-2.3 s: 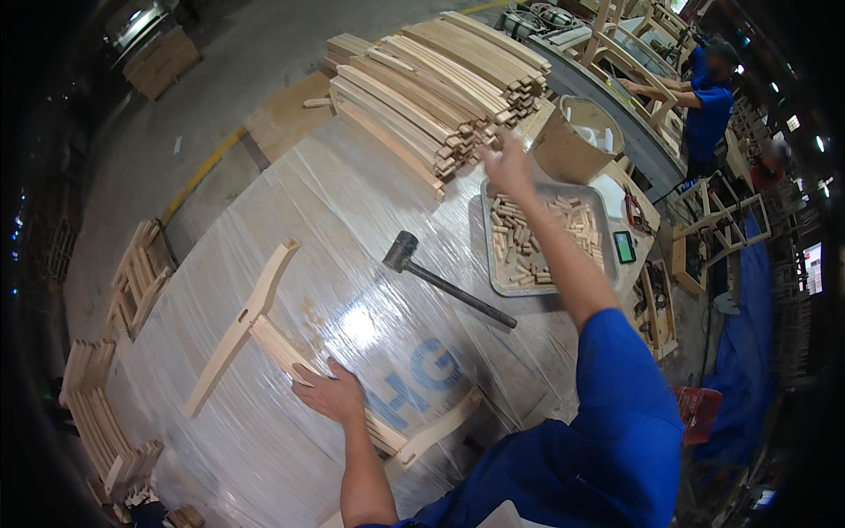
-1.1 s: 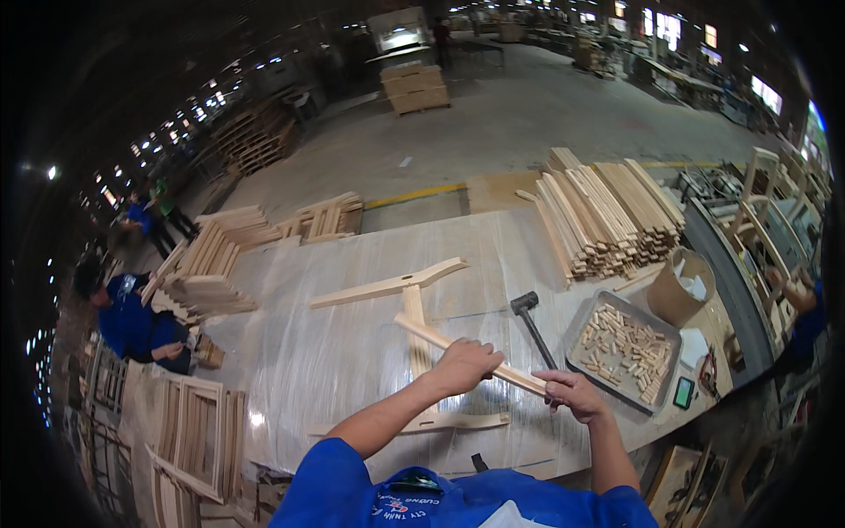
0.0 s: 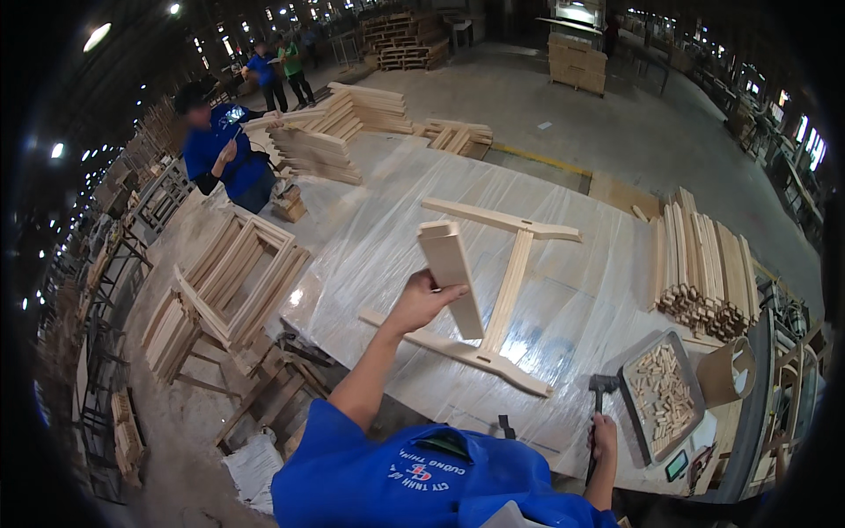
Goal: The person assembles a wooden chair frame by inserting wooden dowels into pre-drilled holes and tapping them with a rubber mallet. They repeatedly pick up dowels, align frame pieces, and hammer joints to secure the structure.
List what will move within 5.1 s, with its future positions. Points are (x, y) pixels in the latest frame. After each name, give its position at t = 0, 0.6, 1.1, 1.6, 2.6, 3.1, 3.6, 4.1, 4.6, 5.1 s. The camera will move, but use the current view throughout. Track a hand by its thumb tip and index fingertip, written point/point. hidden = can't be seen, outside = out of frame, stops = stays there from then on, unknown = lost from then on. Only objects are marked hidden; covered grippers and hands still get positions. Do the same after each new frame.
black rubber mallet: (598, 412) (555, 474) (536, 481) (549, 473) (650, 506) (550, 342) (599, 417) (598, 406) (603, 432) (603, 432)
wooden rail with tenon ends: (453, 280) (490, 290) (483, 303) (492, 322) (490, 329) (494, 333) (492, 331) (519, 337) (509, 335) hidden
left hand: (465, 289)/(462, 277) (507, 290)/(505, 277) (506, 305)/(507, 289) (513, 335)/(514, 311) (512, 342)/(507, 324) (513, 340)/(510, 324) (508, 338)/(506, 326) (507, 336)/(503, 323) (482, 324)/(454, 306) (491, 323)/(473, 324)
right hand: (596, 412)/(592, 418) (553, 473)/(543, 476) (541, 476)/(531, 476) (550, 470)/(541, 472) (691, 489)/(717, 411) (555, 378)/(577, 350) (615, 373)/(631, 361) (586, 428)/(593, 425) (620, 417)/(621, 413) (757, 307)/(766, 308)

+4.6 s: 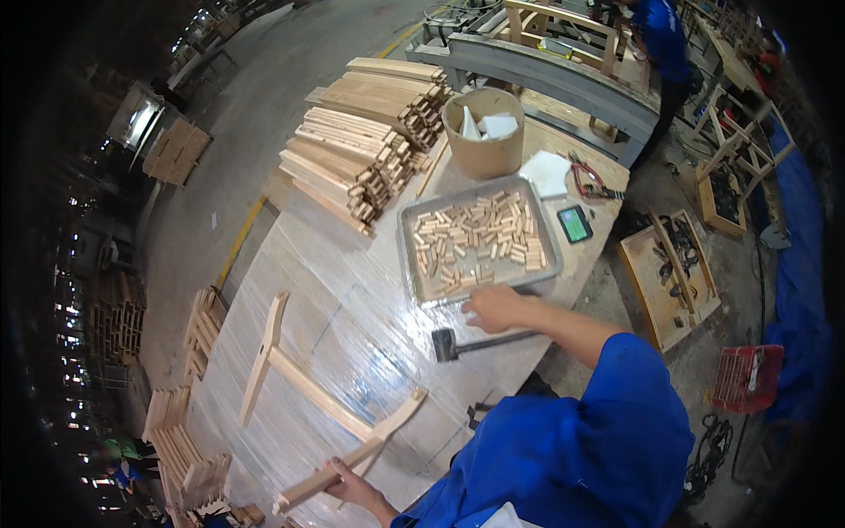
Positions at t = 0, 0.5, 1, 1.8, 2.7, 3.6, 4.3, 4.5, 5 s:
black rubber mallet: (478, 345) (478, 345) (478, 345) (478, 345) (478, 345) (484, 336) (493, 335) stops
wooden rail with tenon ends: (327, 475) hidden hidden (345, 480) (344, 491) stops
wooden rail with tenon ends: (396, 67) (393, 59) (387, 54) (375, 117) (381, 359) (223, 381) (221, 365) (213, 353) (208, 350)
left hand: (331, 462)/(316, 472) (331, 454)/(332, 464) (334, 457)/(335, 464) (365, 452)/(351, 462) (319, 453)/(305, 441) (212, 386)/(208, 376) (214, 358)/(211, 352) (207, 344)/(202, 337) (201, 341)/(197, 331)
right hand: (472, 322)/(470, 314) (423, 72)/(432, 56) (416, 51)/(412, 57) (491, 159)/(458, 163) (383, 363)/(378, 337) (503, 346)/(501, 317) (507, 339)/(504, 322) (500, 337)/(497, 326) (501, 339)/(496, 326)

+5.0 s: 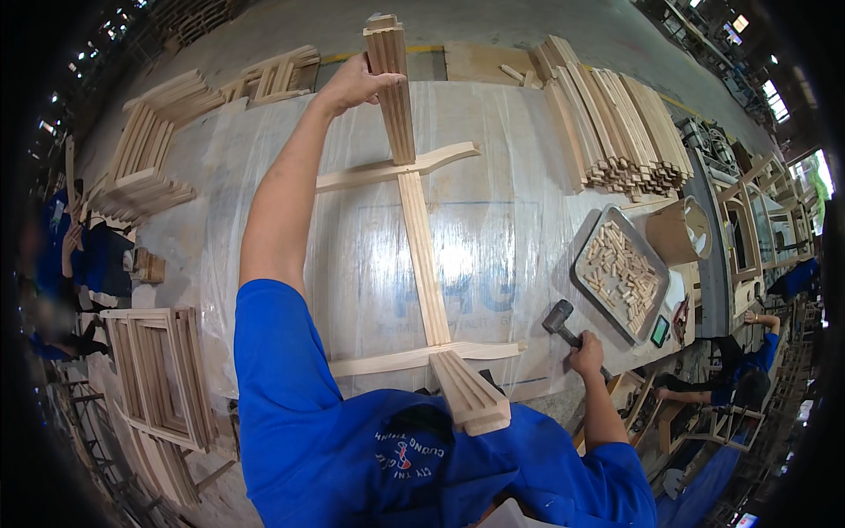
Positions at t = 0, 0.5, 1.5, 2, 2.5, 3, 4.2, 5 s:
black rubber mallet: (574, 339) (574, 339) hidden (458, 38) (497, 26) (544, 250) (587, 385) (587, 385)
H-shaped wooden chair leg frame: (424, 259) (424, 259) (424, 259) (424, 259) (424, 259) (424, 259) (482, 292) (482, 387)
wooden rail with tenon ends: (465, 388) (465, 388) (465, 388) (465, 388) (465, 388) (465, 388) (579, 225) (383, 398)
wooden rail with tenon ends: (393, 92) (391, 97) (402, 99) (398, 102) (402, 102) (407, 85) (413, 202) (414, 415)
left hand: (407, 77)/(394, 66) (401, 80)/(391, 74) (413, 89)/(397, 71) (409, 92)/(396, 74) (415, 92)/(403, 73) (409, 100)/(397, 86) (506, 366)/(459, 351) (436, 506)/(364, 490)

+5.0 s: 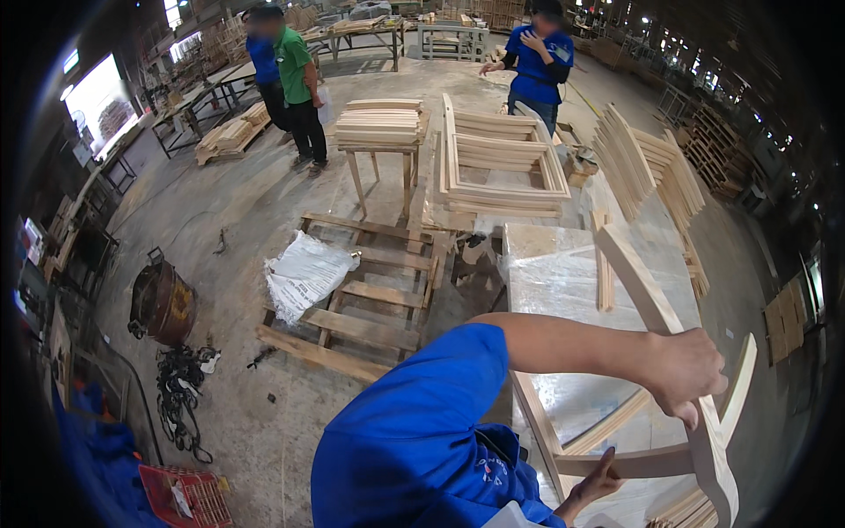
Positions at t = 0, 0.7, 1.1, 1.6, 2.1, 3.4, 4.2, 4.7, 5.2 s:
H-shaped wooden chair leg frame: (627, 463) (662, 426) (682, 330) (704, 311) (639, 439) outside outside hidden (777, 415)
wooden rail with tenon ends: (738, 389) (744, 315) (716, 323) (673, 332) (619, 341) outside outside outside (598, 504)
wooden rail with tenon ends: (610, 422) (613, 398) (633, 357) (639, 331) hidden hidden hidden hidden (811, 313)
wooden chair back frame: (502, 145) (502, 145) (502, 145) (502, 145) (499, 157) (598, 212) (633, 413) (652, 399) (663, 392)
left hand: (685, 428)/(691, 389) (493, 252)/(488, 250) (474, 231)/(467, 231) (494, 149)/(493, 147) (492, 127)/(491, 110) (575, 157)/(575, 139) (632, 382)/(628, 361) (643, 372)/(654, 356) (649, 399)/(679, 390)
right hand: (612, 450)/(622, 455) (659, 407)/(669, 418) (661, 331)/(682, 332) (680, 308)/(701, 316) (715, 383)/(751, 405) unknown

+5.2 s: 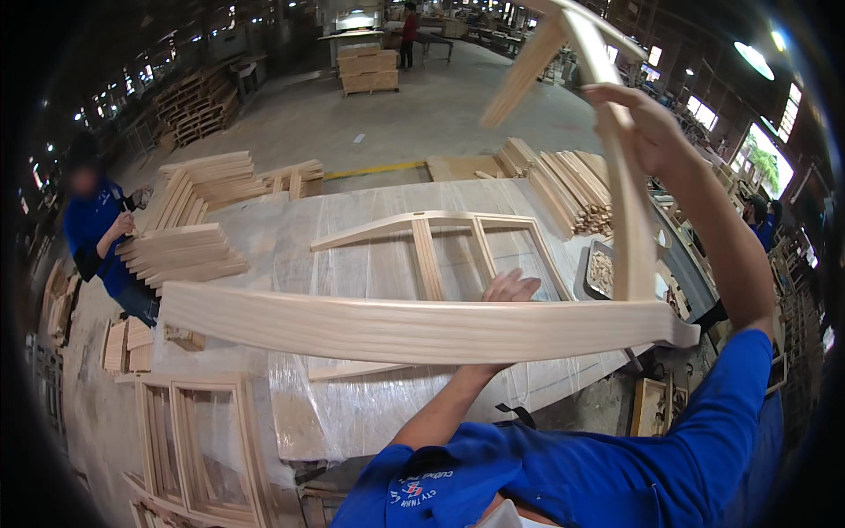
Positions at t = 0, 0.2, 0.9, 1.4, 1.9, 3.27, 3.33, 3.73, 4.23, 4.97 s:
black rubber mallet: (634, 360) (634, 360) (634, 360) (634, 360) (634, 360) (634, 360) (634, 360) (611, 317) (611, 322) (674, 202)
H-shaped wooden chair leg frame: (625, 172) (535, 170) (499, 171) (494, 164) (516, 179) (469, 209) (455, 209) (402, 142) (399, 132) (407, 155)
wooden rail with tenon ends: (631, 350) (605, 348) (481, 329) (502, 280) (505, 285) (455, 281) (439, 279) (427, 285) (422, 290) (430, 296)
wooden rail with tenon ends: (523, 73) (426, 117) (407, 153) hidden hidden hidden hidden (467, 156) (465, 165) (436, 163)
left hand: (536, 321)/(529, 283) (516, 328)/(516, 310) (520, 321)/(513, 306) (523, 283)/(496, 256) (523, 291)/(498, 271) (483, 288)/(471, 286) (472, 288)/(466, 286) (443, 276)/(438, 277) (431, 280)/(423, 277) (457, 295)/(441, 291)
right hand: (584, 89)/(583, 91) (481, 108)/(483, 111) (445, 133)/(448, 136) (444, 108)/(455, 113) (449, 107)/(461, 114) unknown

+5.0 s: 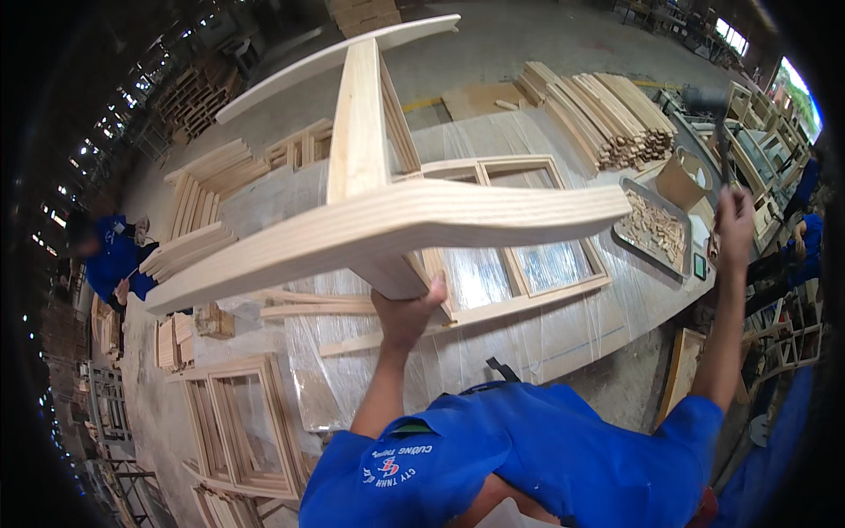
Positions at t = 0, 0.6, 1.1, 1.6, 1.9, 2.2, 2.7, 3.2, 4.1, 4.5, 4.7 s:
black rubber mallet: (723, 158) (580, 33) outside (386, 34) outside outside (401, 3) (739, 342) (562, 393) (491, 342) (494, 347)
H-shaped wooden chair leg frame: (359, 125) (380, 119) (405, 121) (413, 124) (422, 115) (440, 121) (417, 122) (380, 205) (373, 188) (381, 150) (386, 158)
wooden rail with tenon ends: (407, 281) (424, 282) (439, 298) (446, 297) (451, 292) (457, 307) (444, 276) (411, 276) (421, 281) (419, 275) (429, 277)
wooden rail with tenon ends: (397, 125) (372, 121) (350, 117) (356, 119) (363, 117) (381, 116) (370, 122) hidden hidden hidden hidden
left hand: (438, 278)/(421, 274) (455, 280)/(440, 277) (467, 297)/(451, 271) (471, 292)/(457, 269) (471, 295)/(448, 259) (481, 310)/(462, 273) (469, 294)/(447, 264) (445, 278)/(436, 258) (463, 266)/(448, 262) (455, 266)/(447, 263) (466, 269)/(454, 262)

